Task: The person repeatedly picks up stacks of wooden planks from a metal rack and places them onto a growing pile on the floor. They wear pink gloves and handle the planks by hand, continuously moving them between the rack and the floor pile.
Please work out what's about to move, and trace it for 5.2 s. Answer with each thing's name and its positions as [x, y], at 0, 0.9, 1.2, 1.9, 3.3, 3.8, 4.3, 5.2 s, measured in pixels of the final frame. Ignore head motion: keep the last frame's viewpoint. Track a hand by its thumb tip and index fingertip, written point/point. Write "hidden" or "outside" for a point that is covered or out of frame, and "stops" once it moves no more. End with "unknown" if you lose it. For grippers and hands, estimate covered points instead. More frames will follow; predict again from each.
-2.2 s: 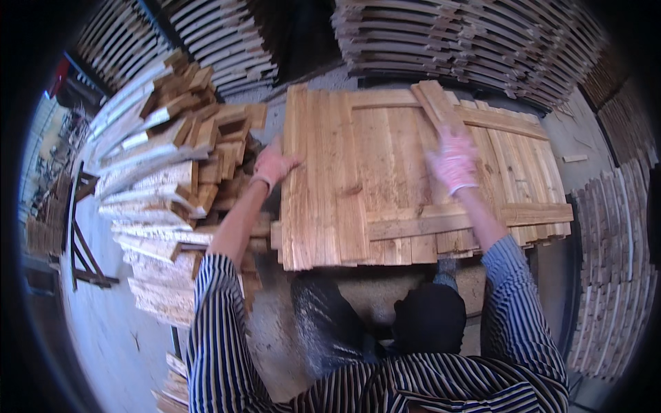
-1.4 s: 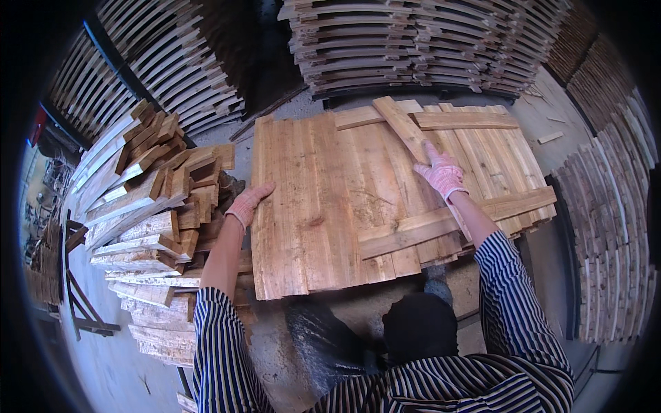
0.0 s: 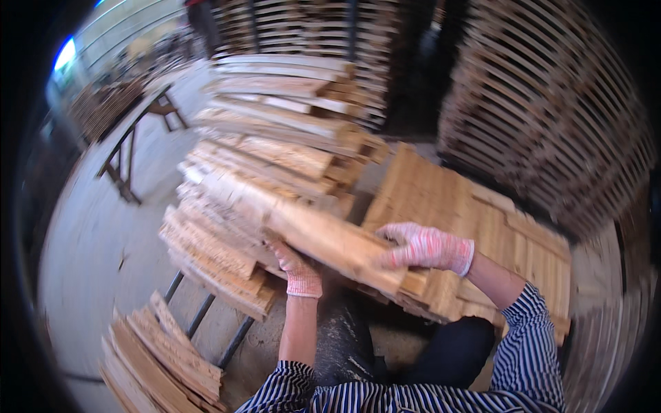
long pale wooden plank: [305, 229] [519, 248] [493, 248] hidden hidden hidden hidden hidden
golden wooden plank: [294, 243] [425, 234] [479, 237] hidden hidden hidden hidden hidden
wooden plank with dark knot: hidden hidden hidden [243, 222] [227, 235] [181, 308] [230, 292] [221, 299]
light wooden plank: hidden hidden hidden hidden hidden [241, 242] [231, 264] [210, 243]
left hand: [271, 238]/[306, 209] [434, 192]/[437, 208] [469, 251]/[460, 225] [363, 276]/[351, 253] [236, 256]/[243, 258] [186, 319]/[202, 297] [217, 280]/[236, 283] [226, 290]/[240, 281]
right hand: [377, 265]/[373, 247] [463, 239]/[479, 236] [481, 248]/[502, 235] [352, 246]/[346, 207] [276, 276]/[259, 254] [288, 285]/[280, 248] [274, 311]/[278, 258] [221, 273]/[221, 231]

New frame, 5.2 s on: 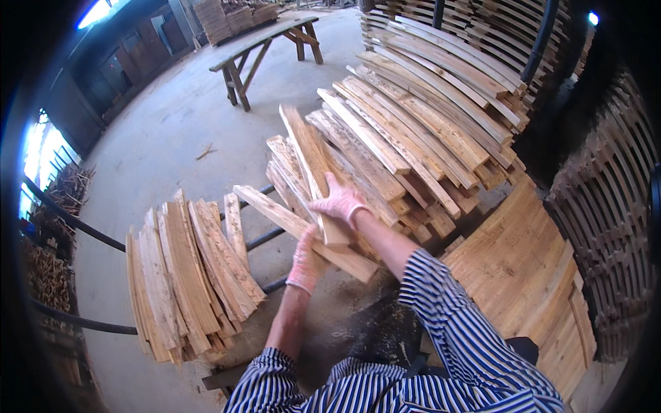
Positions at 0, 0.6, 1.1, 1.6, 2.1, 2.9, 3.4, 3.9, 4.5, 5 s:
wooden plank with dark knot: [306, 232] [341, 237] [485, 165] [571, 247] [538, 279] [537, 298] [541, 301] [547, 304] [557, 362] [561, 341]
light wooden plank: [318, 176] [391, 238] [533, 156] [571, 296] [546, 329] [545, 333] [548, 337] [544, 350] [533, 345] [533, 345]
curved tan wooden plank: hidden [368, 241] [463, 135] [550, 267] [515, 297] [524, 306] [527, 309] [538, 335] [531, 332] [531, 332]
left hand: [313, 227]/[328, 225] [348, 230]/[369, 225] [477, 220]/[483, 213] [589, 246]/[577, 245] [557, 273]/[550, 275] [562, 284]/[554, 292] [567, 284]/[560, 295] [566, 282]/[558, 300] [538, 332]/[559, 304] [488, 226]/[468, 208]
right hand: [316, 208]/[332, 170] [400, 289]/[417, 238] [525, 294]/[561, 217] [568, 285]/[578, 280] [549, 307]/[554, 309] [550, 317]/[556, 318] [551, 311]/[552, 309] [556, 332]/[558, 331] [555, 355]/[564, 350] [549, 364]/[560, 359]

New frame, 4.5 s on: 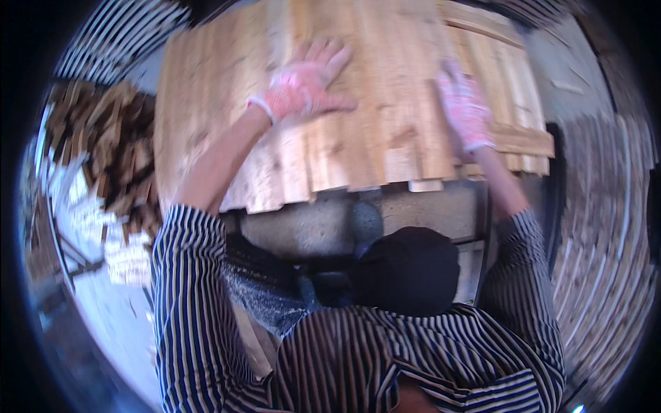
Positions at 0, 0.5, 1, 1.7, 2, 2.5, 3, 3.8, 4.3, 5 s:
wooden plank with dark knot: [439, 93] [405, 63] [421, 30] [407, 18] [407, 18] [407, 18] [407, 18] hidden hidden hidden
whitish curved wooden plank: hidden hidden hidden hidden hidden hidden hidden [48, 130] [46, 134] [85, 129]
orange-brown wooden plank: hidden hidden hidden hidden hidden hidden hidden [56, 155] [56, 155] [83, 148]
left hand: [351, 97]/[338, 39] [181, 118]/[172, 123] [186, 107]/[193, 120] [200, 117]/[173, 122] [213, 131]/[190, 123] [175, 139]/[167, 128] [193, 97]/[203, 108] [205, 85]/[184, 92] [110, 140]/[115, 142] [58, 143]/[88, 111]
right hand: [437, 81]/[447, 62] [449, 95]/[461, 74] [444, 104]/[460, 81] [446, 107]/[464, 90] [444, 97]/[458, 96] [434, 88]/[451, 94] [504, 111]/[489, 90] [121, 77]/[143, 38] [57, 114]/[87, 72] [40, 150]/[140, 115]

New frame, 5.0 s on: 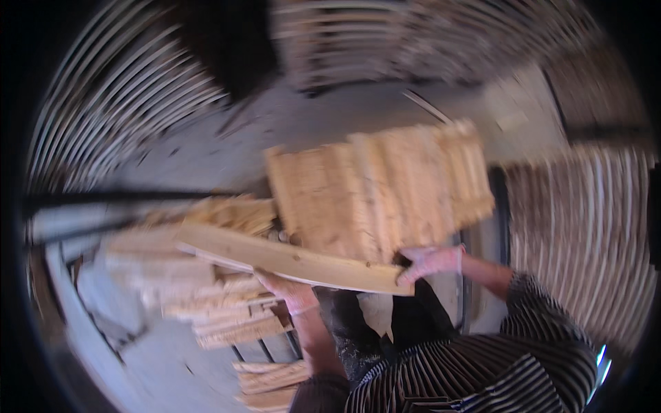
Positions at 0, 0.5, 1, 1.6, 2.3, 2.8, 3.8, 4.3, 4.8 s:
whitish curved wooden plank: [294, 258] [424, 188] [435, 184] stops
orange-brown wooden plank: [289, 268] [381, 213] [402, 200] [450, 178] hidden hidden [453, 179] stops
smooth tan wooden plank: hidden hidden hidden hidden [151, 280] [202, 303] [396, 164] [469, 175] [470, 174]
brown wooden plank: hidden hidden hidden hidden hidden [170, 356] [502, 138] [479, 172] [504, 159]
left hand: [253, 268]/[266, 239] [389, 175]/[394, 180] [406, 162]/[415, 170] [427, 208]/[417, 175] [194, 265]/[199, 271] [279, 320]/[277, 308] [391, 159]/[385, 167] [397, 160]/[398, 171] [435, 199]/[424, 165]
right hand: [398, 286]/[393, 263] [431, 197]/[436, 184] [438, 189]/[441, 170] [452, 180]/[456, 172] [350, 210]/[353, 185] [230, 320]/[230, 285] [402, 199]/[411, 176] [465, 168]/[475, 163] [474, 174]/[479, 164]

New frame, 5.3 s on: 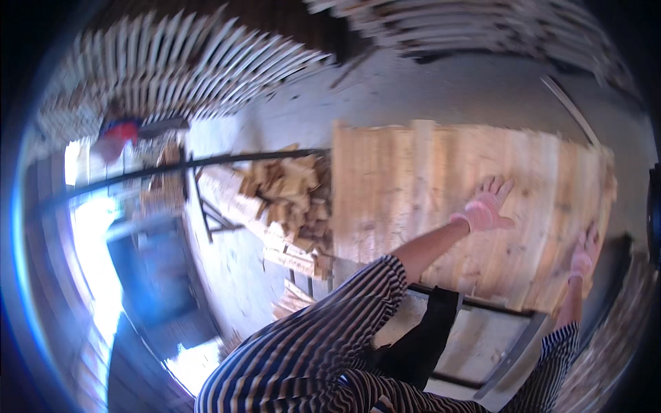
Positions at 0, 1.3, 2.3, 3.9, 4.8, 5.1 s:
narrow brown wooden slat: hidden [218, 214] [361, 143] [483, 208] [488, 210] [473, 203]
narrow pale wooden slat: hidden [209, 211] [398, 128] [508, 324] [494, 303] [476, 299]
left hand: [499, 226]/[497, 179] [210, 225]/[242, 211] [391, 205]/[399, 180] [491, 231]/[507, 189] [530, 250]/[567, 213] [433, 219]/[448, 177]
right hand: [578, 228]/[590, 217] [215, 227]/[226, 230] [381, 230]/[423, 184] [494, 311]/[518, 327] [491, 301]/[501, 302] [471, 294]/[478, 294]

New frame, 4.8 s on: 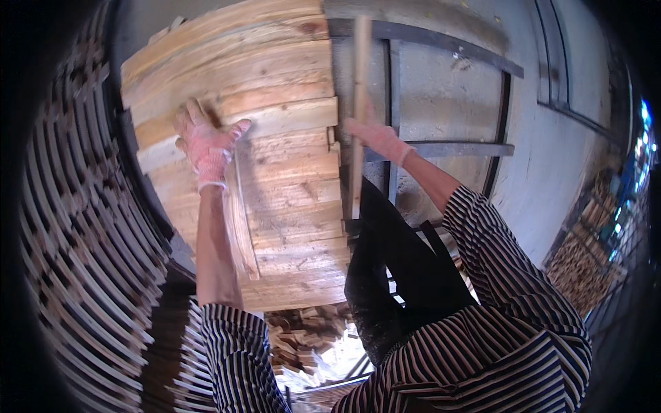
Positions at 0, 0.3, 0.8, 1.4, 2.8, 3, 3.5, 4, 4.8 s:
narrow brown wooden slat: [229, 196] [246, 190] [243, 234] [236, 257] [227, 262] stops
narrow pale wooden slat: [358, 124] [363, 145] [244, 126] [178, 136] [171, 135] stops
light wooden slat: hidden hidden hidden hidden [319, 384] [323, 373] [323, 373] [269, 299] [326, 259]
yellowish wooden slat: hidden hidden hidden hidden [313, 386] [311, 374] [318, 363] [261, 230] [303, 104]
left hand: [251, 126]/[189, 102] [266, 236]/[224, 233] [255, 270]/[230, 269] [246, 278]/[227, 277] [319, 376]/[320, 370] [331, 372]/[329, 359] [316, 371]/[307, 360] [316, 312]/[289, 306] [336, 245]/[310, 247]
right hand: [352, 135]/[360, 107] [352, 159]/[359, 140] [262, 143]/[216, 118] [187, 135]/[163, 158] [322, 376]/[306, 379] [315, 366]/[301, 372] [338, 368]/[308, 349] [296, 227]/[251, 210] [322, 95]/[281, 115]

